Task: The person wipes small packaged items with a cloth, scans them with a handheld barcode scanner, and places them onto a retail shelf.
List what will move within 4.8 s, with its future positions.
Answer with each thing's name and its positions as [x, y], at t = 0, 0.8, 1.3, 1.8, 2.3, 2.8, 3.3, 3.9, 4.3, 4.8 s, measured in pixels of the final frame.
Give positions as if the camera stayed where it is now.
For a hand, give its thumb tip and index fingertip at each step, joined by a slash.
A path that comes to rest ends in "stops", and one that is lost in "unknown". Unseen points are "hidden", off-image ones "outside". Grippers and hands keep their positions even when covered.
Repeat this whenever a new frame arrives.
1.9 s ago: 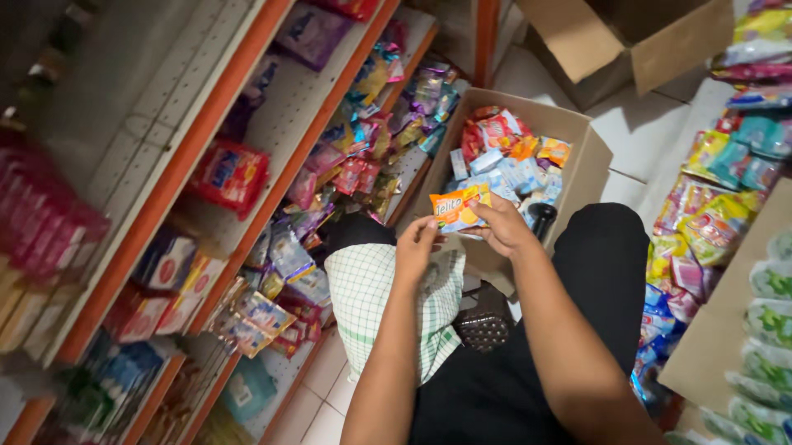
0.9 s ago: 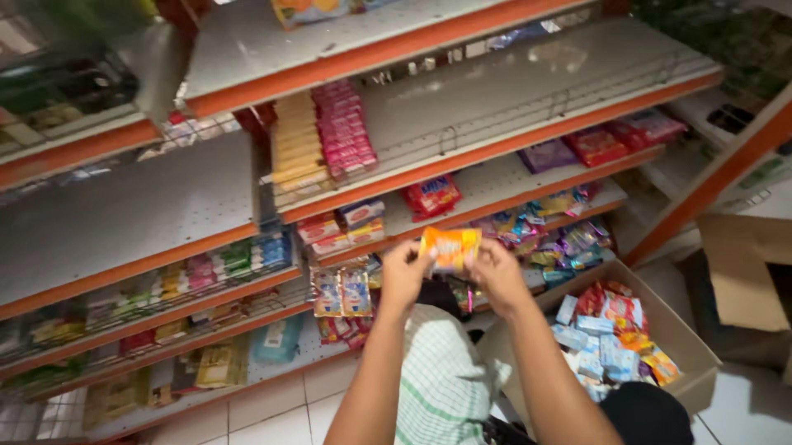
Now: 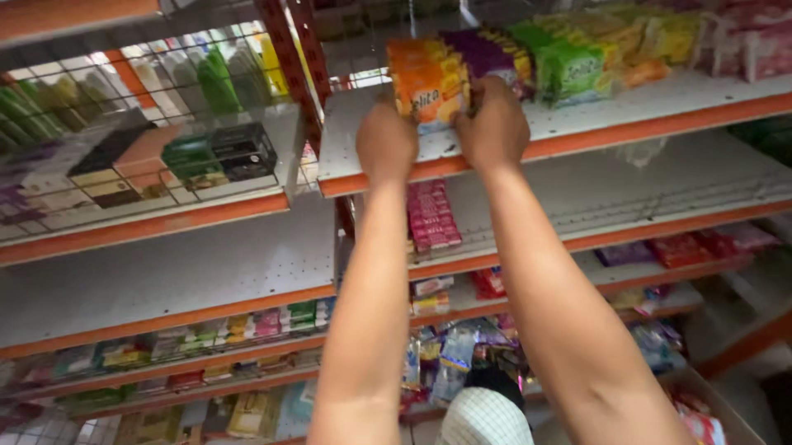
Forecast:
orange Jelita soap packet: [432, 99] [436, 101] [451, 113] hidden hidden hidden hidden hidden hidden hidden
white and green checked cloth: [485, 420] [485, 420] [485, 420] [485, 420] [485, 420] [485, 420] [485, 420] [485, 420] outside outside
left hand: [407, 117]/[396, 117] [426, 125]/[417, 125] [441, 142]/[433, 138] [651, 440]/outside outside outside outside outside outside outside
right hand: [459, 124]/[475, 100] [456, 127]/[459, 123] [470, 150]/[474, 140] outside outside outside outside outside outside outside

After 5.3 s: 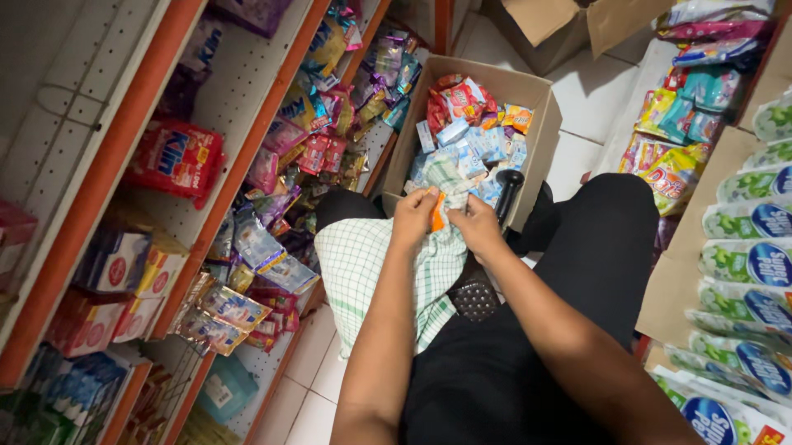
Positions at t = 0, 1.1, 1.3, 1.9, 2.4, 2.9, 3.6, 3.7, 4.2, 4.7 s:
orange Jelita soap packet: [437, 211] hidden hidden [442, 196] [425, 194] [409, 193] [447, 199] [449, 199] [447, 203] [445, 204]
left hand: [436, 191]/[439, 206] [446, 208]/[449, 199] [451, 219]/[453, 207] [433, 199]/[428, 202] [411, 185]/[426, 183] [418, 186]/[430, 186] [450, 204]/[456, 196] [452, 206]/[458, 197] [465, 234]/[462, 195] [464, 238]/[457, 194]
right hand: [449, 211]/[448, 201] [455, 206]/[455, 205] [463, 201]/[460, 207] [463, 201]/[465, 196] [426, 235]/[430, 196] [422, 237]/[431, 195] [458, 209]/[456, 199] [462, 205]/[460, 196] [456, 208]/[453, 203] [454, 210]/[452, 205]

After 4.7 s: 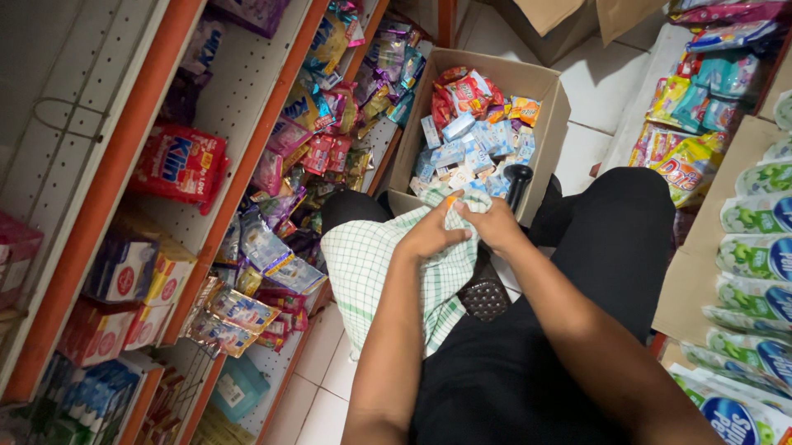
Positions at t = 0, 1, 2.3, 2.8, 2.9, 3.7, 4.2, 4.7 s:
orange Jelita soap packet: [453, 201] hidden [426, 187] [437, 190] [437, 190] [427, 186] [434, 188] [438, 187]
left hand: [469, 236]/[462, 192] [473, 243]/[460, 193] [420, 184]/[424, 175] [439, 194]/[446, 186] [434, 190]/[446, 185] [410, 182]/[437, 185] [408, 182]/[442, 179] [423, 186]/[445, 185]
right hand: [458, 208]/[457, 203] [458, 212]/[458, 208] [455, 215]/[457, 196] [443, 221]/[449, 190] [440, 225]/[446, 192] [430, 235]/[436, 201] [434, 229]/[440, 196] [437, 221]/[441, 194]

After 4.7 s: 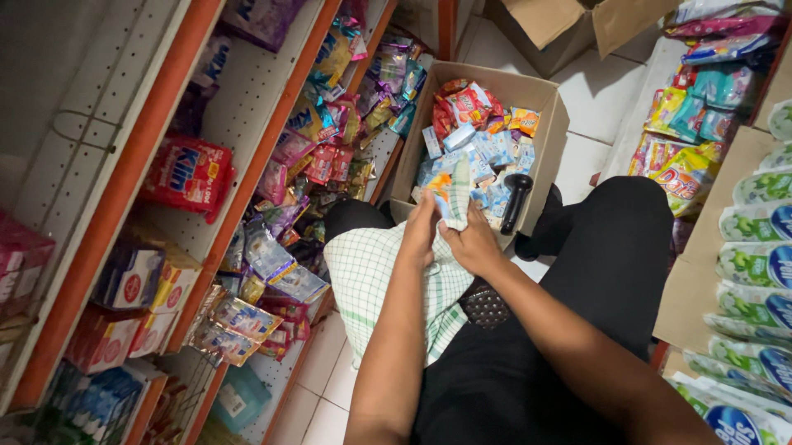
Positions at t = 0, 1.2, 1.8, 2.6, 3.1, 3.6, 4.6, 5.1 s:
orange Jelita soap packet: [439, 192] [414, 191] [418, 193] [416, 197] [417, 197] [417, 196] [408, 192] [437, 199]
left hand: [424, 191]/[446, 189] [414, 193]/[428, 198] [401, 194]/[424, 182] [407, 195]/[422, 191] [422, 194]/[444, 199] [404, 196]/[427, 189] [398, 192]/[418, 182] [428, 202]/[434, 190]
right hand: [439, 225]/[442, 199] [421, 244]/[427, 215] [424, 248]/[439, 206] [427, 248]/[426, 219] [425, 251]/[434, 211] [427, 251]/[429, 221] [424, 251]/[428, 218] [457, 218]/[458, 206]

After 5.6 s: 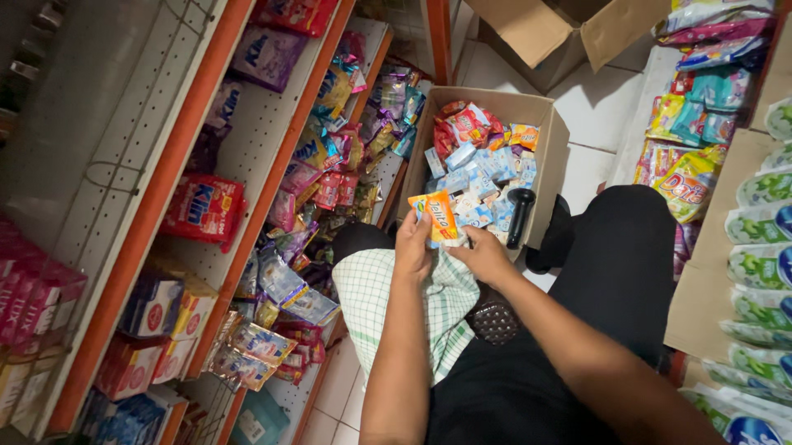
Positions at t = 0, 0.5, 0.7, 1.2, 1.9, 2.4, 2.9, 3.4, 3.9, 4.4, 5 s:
orange Jelita soap packet: [437, 218] [418, 208] [426, 216] [443, 225] [450, 233] [455, 244] [430, 223] [414, 212] [419, 213] [430, 214] [406, 213]
left hand: [427, 215]/[432, 205] [409, 209]/[432, 205] [418, 210]/[435, 204] [445, 222]/[456, 215] [471, 249]/[474, 237] [471, 263]/[471, 257] [432, 219]/[441, 216] [405, 211]/[430, 207] [407, 213]/[426, 203] [410, 214]/[436, 203] [386, 214]/[411, 198]
right hand: [447, 249]/[450, 238] [422, 269]/[429, 242] [432, 246]/[447, 218] [458, 229]/[465, 207] [466, 220]/[463, 217] [455, 237]/[466, 241] [487, 206]/[484, 208] [421, 273]/[422, 238] [426, 257]/[434, 223] [433, 252]/[439, 220] [422, 267]/[426, 229]

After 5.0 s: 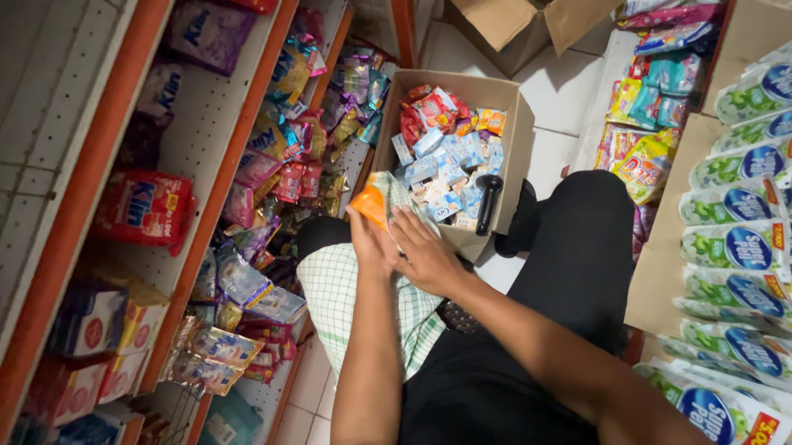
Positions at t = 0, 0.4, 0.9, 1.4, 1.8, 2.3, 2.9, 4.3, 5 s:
orange Jelita soap packet: [370, 204] [358, 207] [384, 207] [387, 230] [386, 231] [385, 230] [387, 221] [334, 296] hidden
white and green checked cloth: [371, 292] [380, 313] stops
black handheld barcode scanner: [488, 201] [488, 201] [469, 181] [428, 181] [396, 236] [404, 228] [466, 187] hidden hidden
left hand: [348, 207]/[374, 188] [350, 207]/[350, 194] [377, 204]/[376, 193] [376, 204]/[387, 214] [373, 203]/[388, 216] [367, 205]/[377, 216] [378, 209]/[380, 216] [301, 323]/[303, 312] unknown
right hand: [390, 261]/[391, 221] [444, 209]/[455, 199] [464, 203]/[488, 199] [446, 190]/[446, 190] [440, 251]/[433, 229] [440, 241]/[438, 219] [470, 194]/[483, 191] [364, 301]/[359, 283] unknown

